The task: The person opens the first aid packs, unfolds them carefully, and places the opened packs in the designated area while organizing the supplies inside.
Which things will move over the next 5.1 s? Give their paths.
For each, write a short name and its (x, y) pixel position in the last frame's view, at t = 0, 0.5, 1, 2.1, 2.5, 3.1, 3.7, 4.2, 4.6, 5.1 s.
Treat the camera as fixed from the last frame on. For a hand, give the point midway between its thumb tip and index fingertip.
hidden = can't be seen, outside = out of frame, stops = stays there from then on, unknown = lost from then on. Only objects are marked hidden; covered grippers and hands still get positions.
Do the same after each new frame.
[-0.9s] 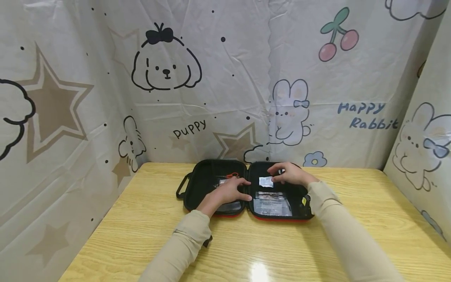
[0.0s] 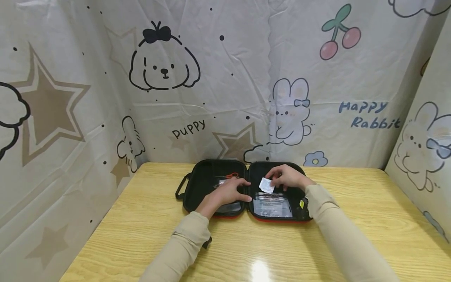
small white wipe packet: (266, 186) (277, 177) (292, 179) (276, 185) (269, 186) (264, 186) stops
small white wipe packet: (284, 172) (284, 172) (284, 172) (284, 172) (284, 172) (284, 172) (285, 171) (285, 172) (285, 175) (286, 181)
right hand: (267, 180) (278, 172) (293, 173) (280, 177) (277, 172) (273, 173) (284, 169) (283, 174) (286, 174) (288, 180)

